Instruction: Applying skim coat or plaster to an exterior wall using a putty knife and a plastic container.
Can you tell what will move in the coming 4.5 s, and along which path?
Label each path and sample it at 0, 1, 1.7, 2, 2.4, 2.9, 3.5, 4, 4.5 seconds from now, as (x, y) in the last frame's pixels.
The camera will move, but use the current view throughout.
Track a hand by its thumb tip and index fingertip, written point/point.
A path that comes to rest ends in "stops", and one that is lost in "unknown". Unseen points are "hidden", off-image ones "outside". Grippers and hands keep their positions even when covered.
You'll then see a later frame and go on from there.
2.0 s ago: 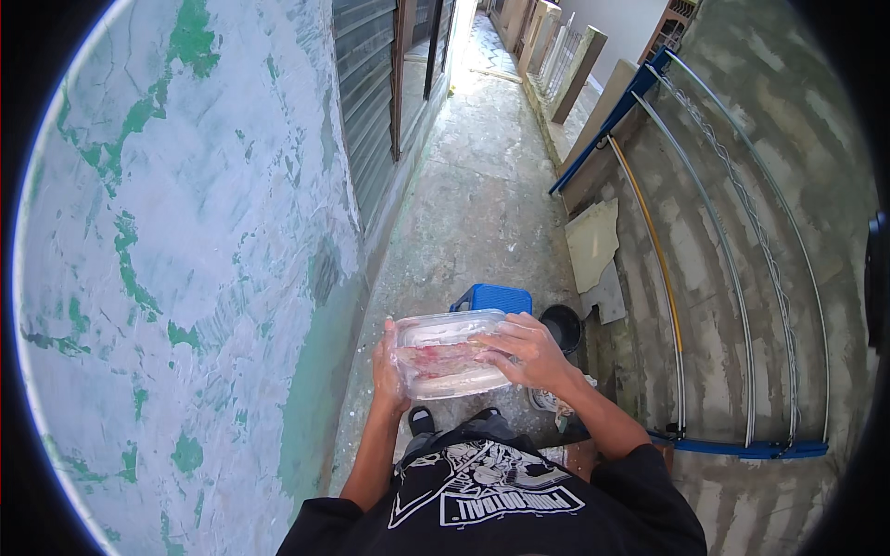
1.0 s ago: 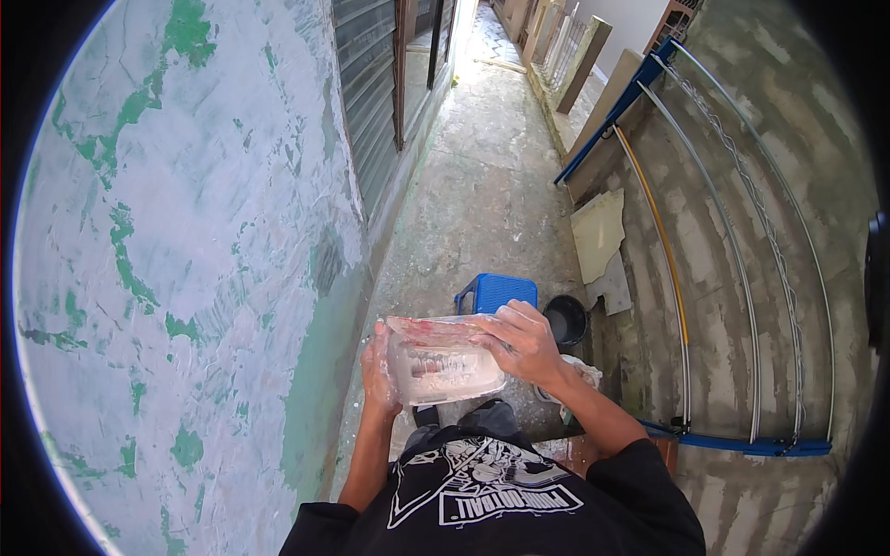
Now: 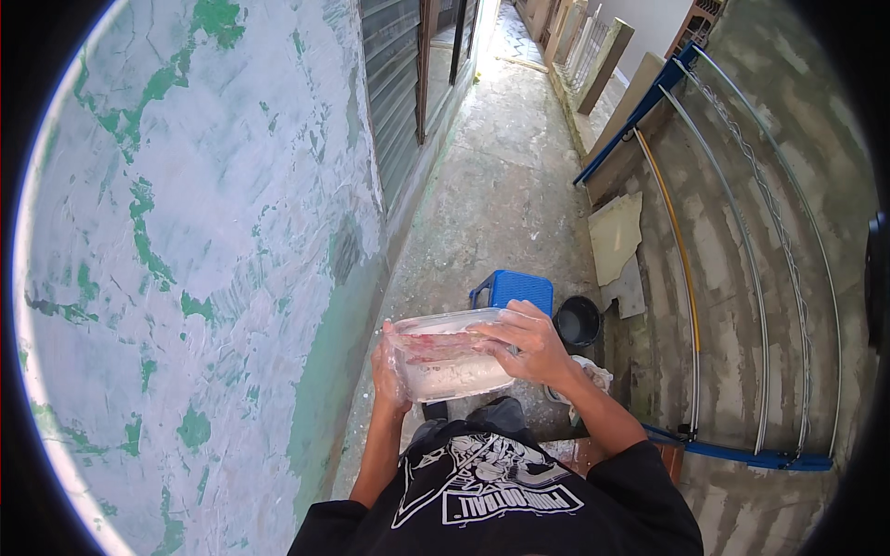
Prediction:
red plaster-stained putty scraper: (445, 343) (437, 333) (441, 336) (438, 359) (439, 355) (435, 356) (432, 332) (431, 359) (430, 356)
left hand: (384, 324)/(416, 324) (377, 326)/(410, 324) (379, 332)/(408, 330) (373, 329)/(403, 323) (371, 328)/(401, 322) (367, 327)/(397, 321) (369, 328)/(403, 324) (366, 322)/(401, 321) (364, 322)/(399, 321)

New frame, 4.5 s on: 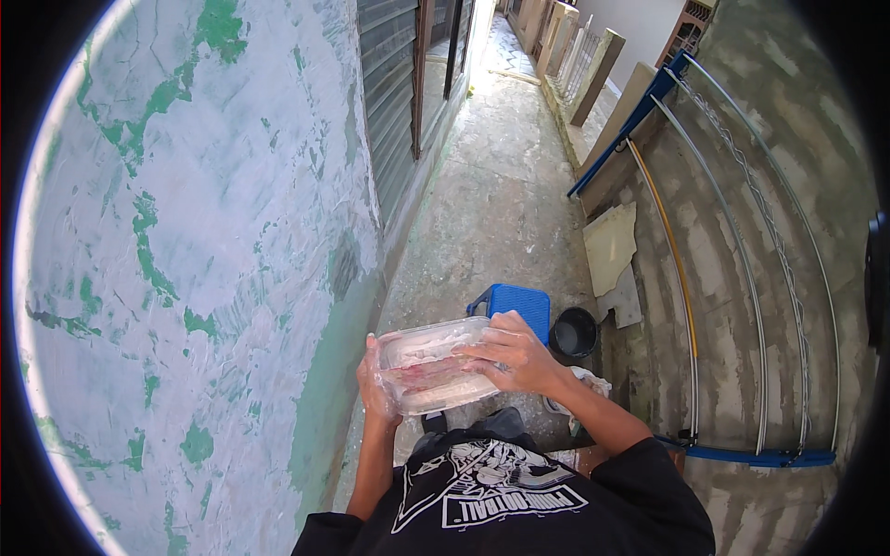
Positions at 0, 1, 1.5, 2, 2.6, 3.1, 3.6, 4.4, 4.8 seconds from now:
red plaster-stained putty scraper: (432, 371) (428, 369) (427, 367) (424, 379) (423, 372) (419, 382) (427, 358) (428, 352) (422, 380)

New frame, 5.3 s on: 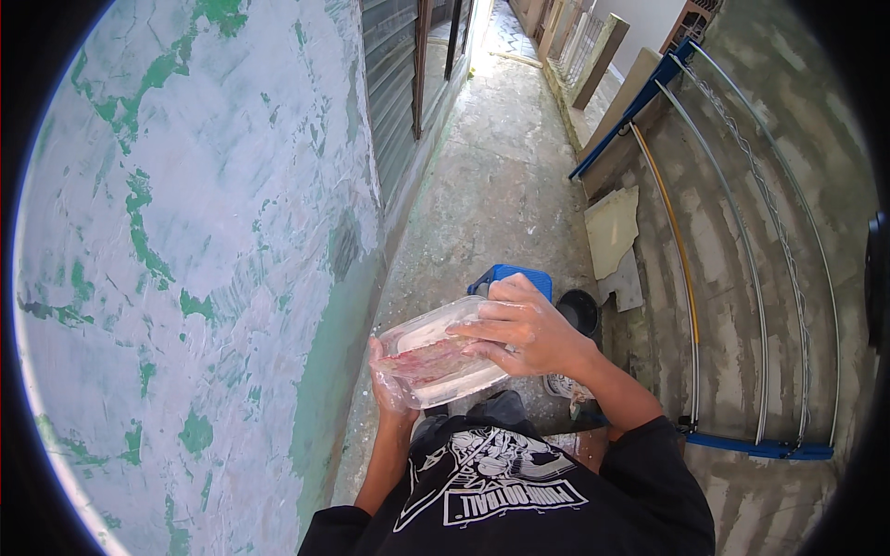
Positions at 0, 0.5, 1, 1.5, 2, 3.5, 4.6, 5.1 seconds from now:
red plaster-stained putty scraper: (435, 360) (431, 347) (429, 340) (427, 324) (425, 325) (427, 359) (437, 357) (443, 337)
left hand: (368, 341)/(405, 330) (365, 335)/(398, 328) (369, 330)/(400, 327) (369, 331)/(402, 329) (361, 326)/(392, 322) (359, 322)/(393, 320) (368, 325)/(401, 323) (374, 324)/(406, 324)
right hand: (473, 350)/(451, 328) (471, 343)/(455, 322) (473, 343)/(459, 321) (473, 324)/(462, 302) (467, 325)/(454, 302) (472, 352)/(455, 332) (477, 351)/(463, 332) (487, 337)/(475, 313)

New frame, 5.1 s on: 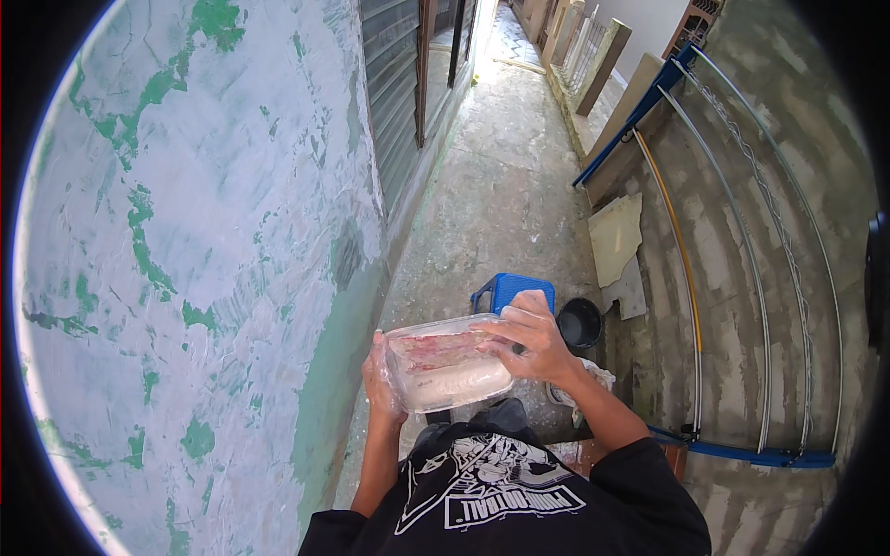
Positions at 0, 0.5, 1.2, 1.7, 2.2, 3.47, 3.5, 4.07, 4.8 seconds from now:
clear plastic container of plaster: (446, 364) (444, 364) (446, 369) (442, 371) (440, 370) (422, 374) (424, 373) (420, 373) (389, 380)
red plaster-stained putty scraper: (441, 349) (441, 361) (439, 361) (433, 376) (435, 355) (416, 377) (418, 378) (412, 365) (425, 278)
left hand: (374, 334)/(406, 334) (372, 334)/(406, 335) (379, 334)/(411, 336) (375, 335)/(406, 338) (372, 335)/(404, 337) (356, 352)/(385, 349) (357, 351)/(385, 349) (351, 363)/(376, 355) (332, 398)/(347, 381)
right hand: (485, 349)/(473, 325) (482, 364)/(471, 340) (477, 359)/(464, 335) (470, 372)/(459, 350) (477, 358)/(467, 332) (448, 376)/(450, 361) (446, 379)/(448, 363) (444, 363)/(445, 352) (430, 293)/(425, 278)

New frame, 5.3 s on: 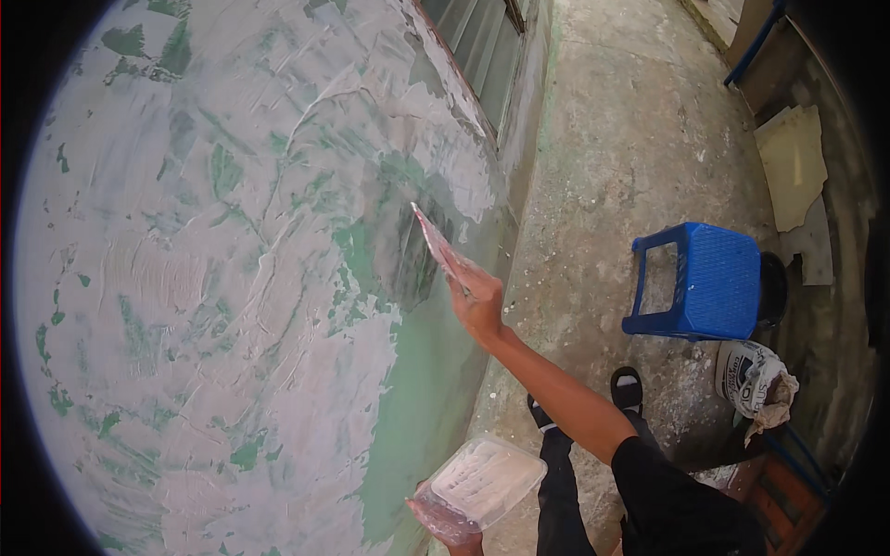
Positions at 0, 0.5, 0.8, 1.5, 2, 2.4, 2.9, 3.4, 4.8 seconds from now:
clear plastic container of plaster: (480, 486) (468, 490) (466, 487) (481, 478) (501, 442) (541, 409) (534, 407) stops
red plaster-stained putty scraper: (442, 252) (435, 236) (412, 331) (432, 294) (523, 309) (514, 392) (499, 400) (512, 417) (522, 430)
left hand: (408, 505)/(430, 481) (394, 501)/(417, 479) (390, 494)/(418, 480) (405, 482)/(432, 469) (421, 438)/(453, 425) (465, 393)/(496, 384) (458, 402)/(489, 387) (454, 409)/(485, 392) (451, 411)/(484, 394)
right hand: (449, 284)/(444, 257) (446, 277)/(440, 243) (443, 333)/(423, 303) (450, 340)/(441, 300) (538, 331)/(543, 294) (561, 395)/(502, 391) (560, 380)/(494, 382) (563, 405)/(503, 406) (559, 426)/(505, 429)

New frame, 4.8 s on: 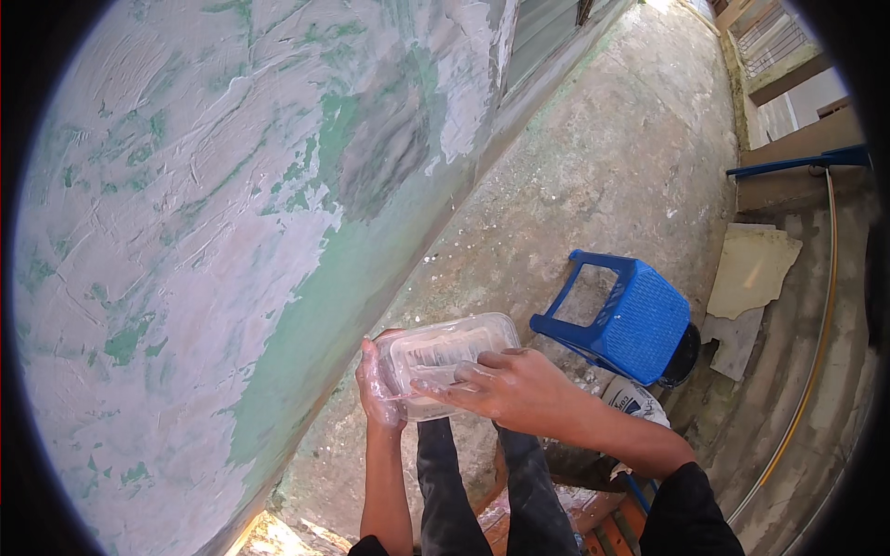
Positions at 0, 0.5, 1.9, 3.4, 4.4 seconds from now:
clear plastic container of plaster: (448, 364) (428, 358) (381, 366) (395, 356) (398, 352)
red plaster-stained putty scraper: (438, 389) (428, 302) (299, 192) (401, 110) (405, 131)
left hand: (360, 341)/(398, 334) (338, 326)/(374, 313) (311, 353)/(338, 341) (325, 342)/(358, 333) (336, 328)/(367, 321)
right hand: (476, 397)/(422, 382) (477, 328)/(460, 260) (320, 245)/(304, 200) (393, 176)/(399, 124) (399, 189)/(407, 139)

